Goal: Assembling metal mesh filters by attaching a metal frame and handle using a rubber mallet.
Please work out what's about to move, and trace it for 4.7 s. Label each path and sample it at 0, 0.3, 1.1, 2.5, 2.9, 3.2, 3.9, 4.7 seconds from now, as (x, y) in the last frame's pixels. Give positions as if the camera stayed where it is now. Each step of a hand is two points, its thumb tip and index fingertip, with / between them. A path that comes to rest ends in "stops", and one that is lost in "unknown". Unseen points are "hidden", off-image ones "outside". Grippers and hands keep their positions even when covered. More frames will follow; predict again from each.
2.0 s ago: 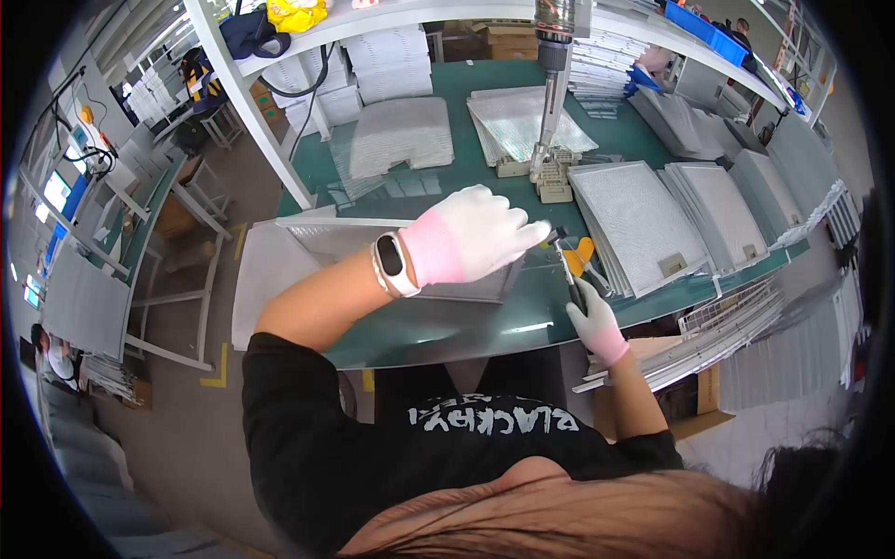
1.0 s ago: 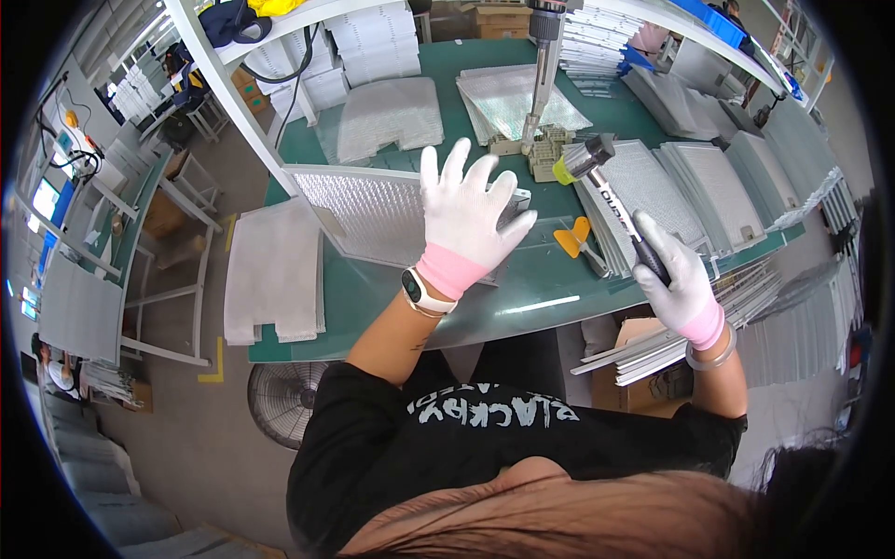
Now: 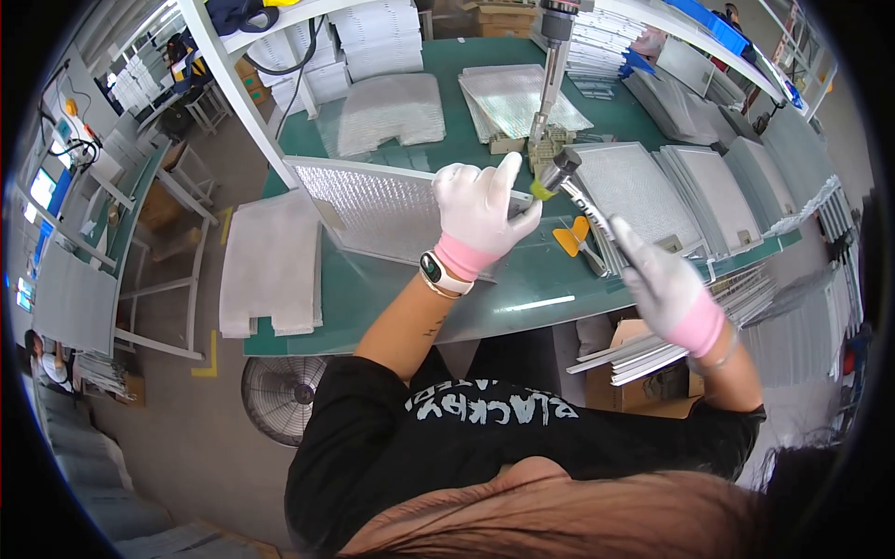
framed metal mesh filter: (389, 214) (384, 214) (373, 272) (452, 302) (452, 309) (455, 301) (492, 301) (642, 204)
rubber mallet: (594, 217) (581, 216) (542, 249) (544, 258) stops
left hand: (531, 202)/(516, 158) (530, 202)/(515, 152) (217, 254)/(244, 257) (292, 303)/(313, 320) (276, 328)/(300, 345) (287, 294)/(316, 305) (345, 235)/(399, 228) (318, 316)/(276, 304)
right hand: (631, 279)/(616, 223) (639, 265)/(632, 208) (535, 270)/(544, 232) (544, 302)/(548, 303) (549, 304)/(549, 294) (544, 295)/(542, 293) (594, 288)/(582, 287) (685, 247)/(679, 248)

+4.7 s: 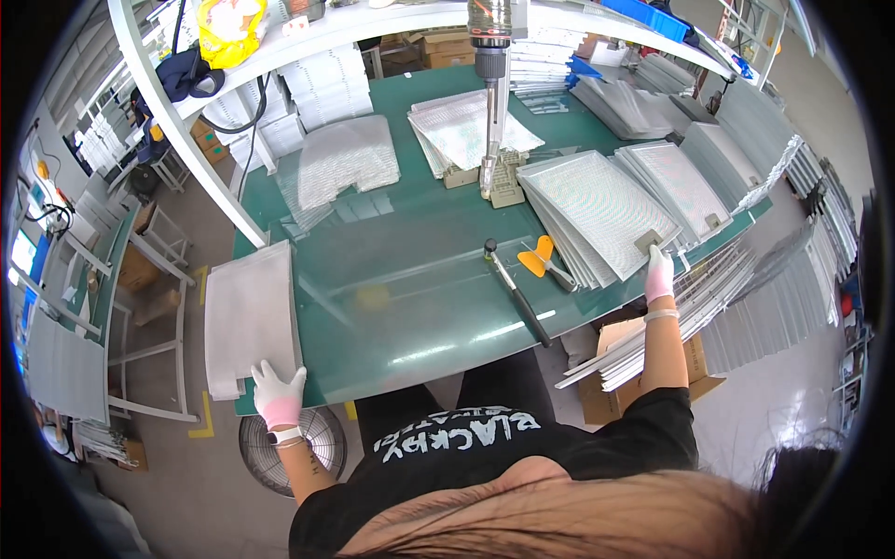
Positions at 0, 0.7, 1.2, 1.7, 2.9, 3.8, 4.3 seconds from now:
fine grey mesh sheet: (252, 319) (382, 288) (392, 298) (393, 294) (392, 295) (398, 290) (388, 289)
thin see-through mesh sheet: (345, 165) (345, 165) (342, 169) (343, 159) (393, 292) (399, 289) (390, 284)
shiny expanded mesh sheet: (473, 131) (473, 131) (473, 131) (473, 131) (473, 131) (471, 129) (392, 176)
left hand: (301, 370)/(259, 362) (436, 351)/(407, 323) (312, 203)/(279, 195) (270, 194)/(267, 178) (363, 344)/(325, 319) (368, 348)/(352, 317) (398, 320)/(369, 283)
right hand: (653, 245)/(648, 247) (461, 283)/(461, 255) (443, 313)/(433, 284) (445, 306)/(434, 279) (451, 311)/(458, 271) (461, 163)/(483, 144) (447, 272)/(480, 206)

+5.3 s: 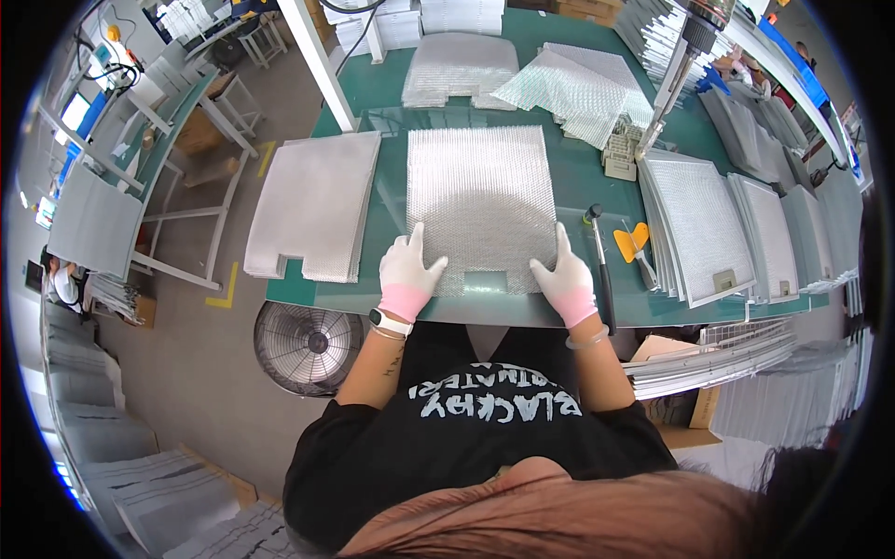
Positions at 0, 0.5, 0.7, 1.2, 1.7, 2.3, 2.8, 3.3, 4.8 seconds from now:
shiny expanded mesh sheet: (481, 210) (481, 214) (481, 215) (484, 213) (488, 222) (485, 245) (483, 244) (486, 246) (500, 266)
grey-green plastic handle: hidden hidden hidden hidden hidden (620, 158) (621, 205) (485, 340) (536, 347)
left hand: (444, 260)/(418, 223) (445, 262)/(421, 227) (446, 262)/(422, 226) (446, 257)/(414, 223) (436, 270)/(431, 234) (414, 353)/(423, 346) (404, 314)/(428, 319) (454, 325)/(467, 321) (526, 323)/(544, 290)
right hand: (536, 263)/(565, 223) (537, 263)/(559, 227) (536, 262)/(559, 228) (542, 265)/(566, 231) (617, 178)/(615, 172) (622, 184)/(613, 161) (608, 219)/(624, 190) (489, 345)/(489, 337) (551, 338)/(536, 333)

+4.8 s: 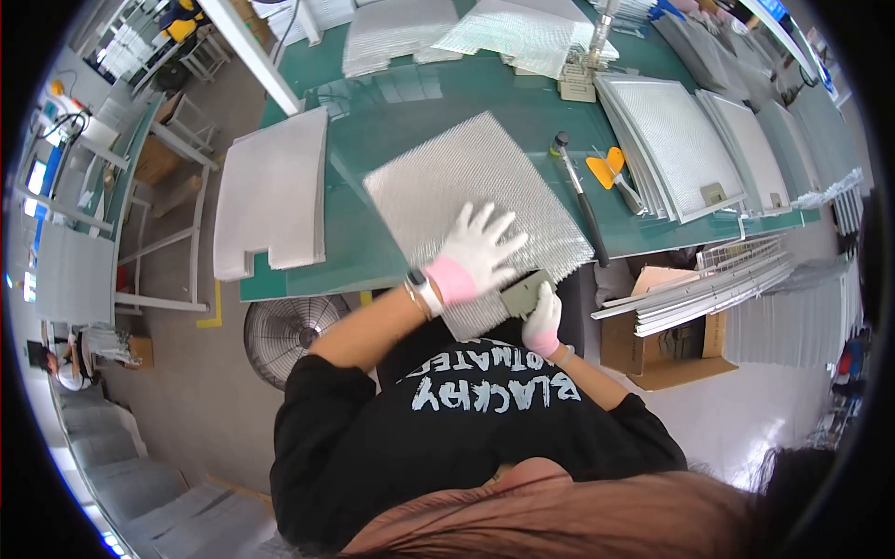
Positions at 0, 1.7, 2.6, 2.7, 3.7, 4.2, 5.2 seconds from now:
shiny expanded mesh sheet: (473, 217) (467, 153) (452, 194) (451, 194) (413, 144) (427, 153) (415, 90)
grey-green plastic handle: (526, 295) (454, 218) (418, 260) (418, 261) (412, 203) (436, 214) (454, 236)
metal frame strip: hidden (508, 278) (519, 278) (519, 277) (515, 257) (538, 260) (563, 298)
left hand: (511, 271)/(523, 233) (258, 266)/(288, 258) (460, 279)/(476, 272) (464, 275)/(481, 270) (474, 177)/(484, 172) (491, 218)/(510, 207) (330, 270)/(302, 230)
right hand: (542, 283)/(524, 281) (658, 290)/(643, 275) (511, 234)/(504, 225) (514, 248)/(510, 228) (519, 273)/(518, 237) (499, 184)/(499, 182) (549, 201)/(537, 171)

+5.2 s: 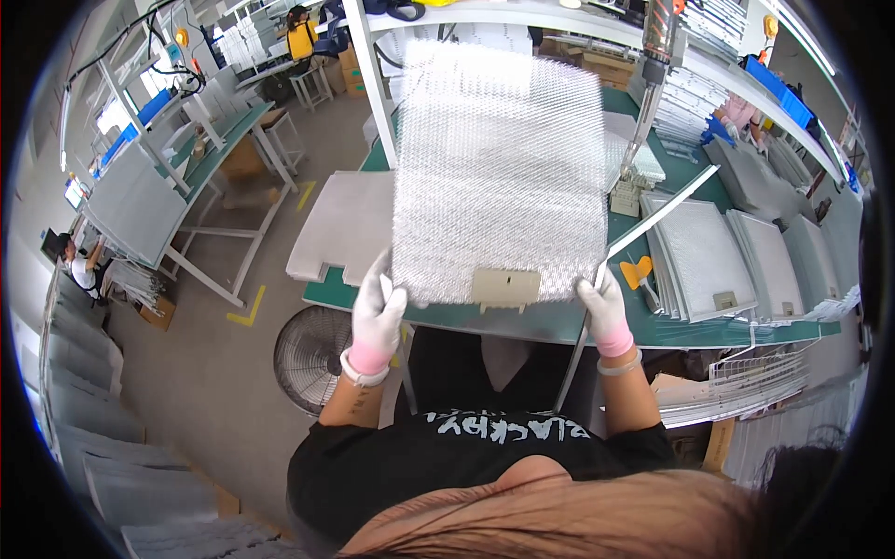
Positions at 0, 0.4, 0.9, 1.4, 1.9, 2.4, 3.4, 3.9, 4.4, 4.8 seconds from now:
shiny expanded mesh sheet: (501, 179) (480, 128) (507, 83) (509, 154) (505, 164) (501, 212) (496, 221) (481, 293) (482, 337) (481, 349)
grey-green plastic handle: (505, 288) (474, 250) (506, 194) (501, 245) (499, 246) (495, 267) (488, 265) (477, 244) (481, 272) (483, 254)
metal frame strip: (576, 356) (570, 331) (577, 257) (580, 257) (577, 250) (578, 252) (577, 245) (567, 276) (576, 315) (573, 310)
left hand: (403, 290)/(391, 255) (363, 239)/(368, 213) (423, 193)/(419, 177) (432, 231)/(436, 211) (421, 182)/(419, 161) (430, 226)/(429, 213) (398, 193)/(404, 174) (371, 321)/(429, 312) (412, 295)/(428, 290) (505, 314)/(526, 302)
right hand: (579, 281)/(575, 259) (578, 247)/(576, 243) (589, 190)/(605, 209) (579, 228)/(578, 210) (587, 179)/(596, 194) (568, 222)/(570, 210) (602, 189)/(598, 169) (602, 311)/(594, 310) (595, 379)/(591, 372) (600, 363)/(597, 347)

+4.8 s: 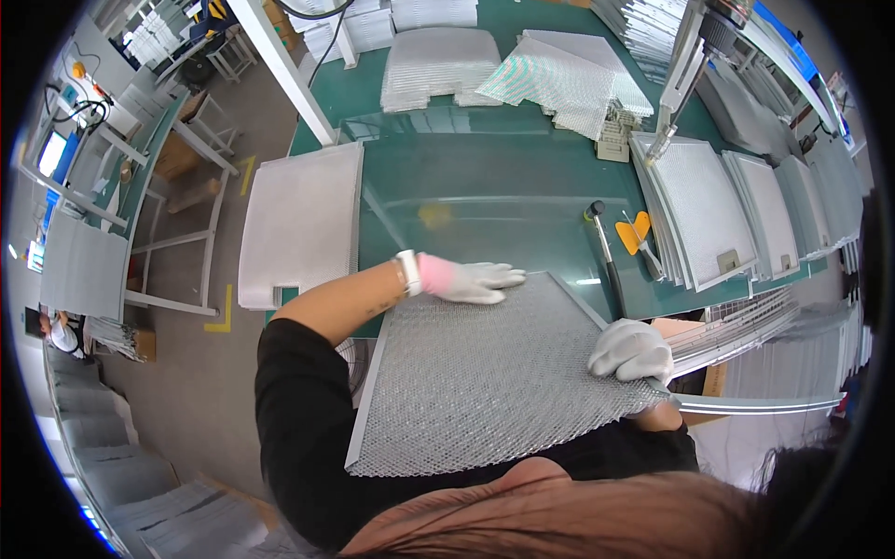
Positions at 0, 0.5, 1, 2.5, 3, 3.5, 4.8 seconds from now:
shiny expanded mesh sheet: (489, 370) (494, 315) (498, 256) (469, 245) (453, 241) (459, 240) (448, 252)
grey-green plastic handle: (480, 285) (489, 279) hidden (472, 301) (463, 307) stops
metal frame strip: (585, 307) (605, 281) (694, 221) (590, 257) (587, 259) (587, 253) (577, 273)
left hand: (501, 303)/(520, 279) (327, 332)/(397, 305) (381, 277)/(372, 261) (379, 207)/(365, 183) (370, 179)/(290, 159) (340, 179)/(313, 167) (339, 197)/(324, 173)
right hand: (629, 400)/(623, 374) (627, 285)/(628, 275) (635, 224)/(621, 207) (505, 192)/(432, 169) (505, 181)/(428, 156) (501, 176)/(426, 151) (437, 186)/(444, 176)

